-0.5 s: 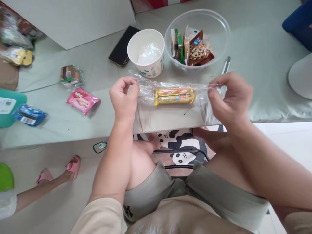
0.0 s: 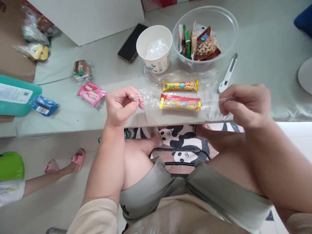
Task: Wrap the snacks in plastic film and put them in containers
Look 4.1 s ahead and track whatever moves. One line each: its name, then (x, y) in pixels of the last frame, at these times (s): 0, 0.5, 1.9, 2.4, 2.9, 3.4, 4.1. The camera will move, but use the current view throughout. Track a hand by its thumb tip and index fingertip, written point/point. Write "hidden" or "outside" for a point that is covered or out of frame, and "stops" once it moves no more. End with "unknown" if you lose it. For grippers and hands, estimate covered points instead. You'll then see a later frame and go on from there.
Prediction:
clear plastic film: (179, 94) (173, 104) (170, 109) (170, 108) (176, 104) (173, 107) (174, 106)
bunch of yellow and red snack bars: (180, 98) (176, 102) (172, 97) (172, 105) (244, 55) (210, 33) (207, 34)
left hand: (141, 102)/(137, 106) (149, 85)/(139, 74) (140, 84)/(140, 76) (140, 84)/(140, 77) (140, 83)/(140, 75) (145, 84)/(147, 77) (146, 81)/(146, 74)
right hand: (222, 103)/(219, 108) (182, 104)/(177, 98) (177, 99)/(176, 92) (179, 107)/(175, 102) (213, 72)/(217, 72) (217, 30)/(228, 2) (205, 79)/(207, 69)

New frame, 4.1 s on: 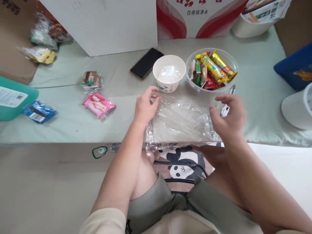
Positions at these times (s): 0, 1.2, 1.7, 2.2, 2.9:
clear plastic film: (181, 124) (175, 121) (177, 119) (175, 126) (177, 123)
left hand: (157, 98)/(158, 91) (147, 91)/(139, 86) (147, 91)/(139, 85) unknown
right hand: (214, 105)/(217, 96) (200, 114)/(202, 102) (218, 97)/(217, 89) (205, 111)/(223, 117) (215, 100)/(204, 110)

